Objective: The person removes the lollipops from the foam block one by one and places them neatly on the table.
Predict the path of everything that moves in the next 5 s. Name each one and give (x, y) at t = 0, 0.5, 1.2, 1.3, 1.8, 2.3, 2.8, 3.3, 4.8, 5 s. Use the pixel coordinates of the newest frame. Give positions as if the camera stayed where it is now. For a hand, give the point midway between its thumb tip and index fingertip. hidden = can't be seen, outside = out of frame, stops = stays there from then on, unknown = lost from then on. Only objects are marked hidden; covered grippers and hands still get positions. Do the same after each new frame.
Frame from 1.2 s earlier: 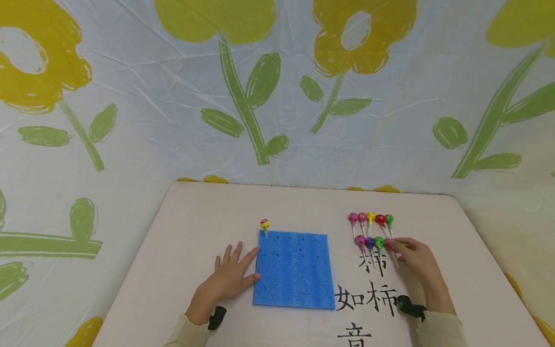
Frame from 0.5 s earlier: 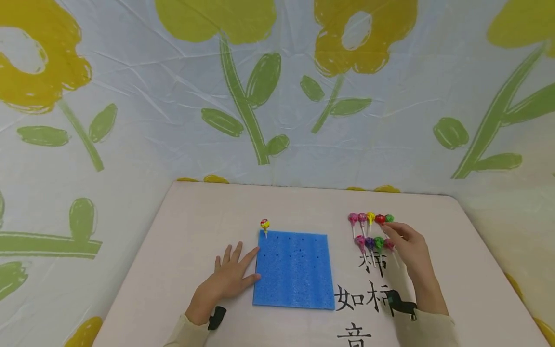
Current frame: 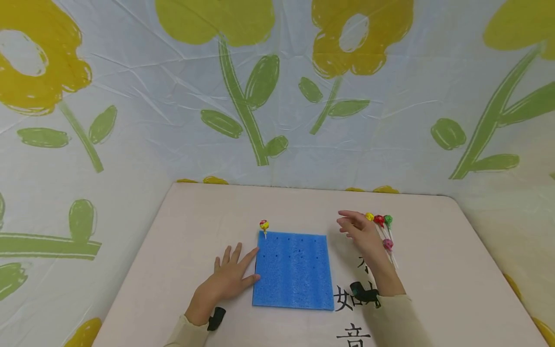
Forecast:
yellow lollipop: (265, 226) (265, 226) (265, 226) (265, 226) (264, 227) (265, 225) (278, 221) (314, 219) (400, 243) (399, 244)
right hand: (349, 217) (308, 213) (276, 220) (275, 222) (274, 225) (274, 224) (287, 219) (324, 217) (409, 240) (410, 241)

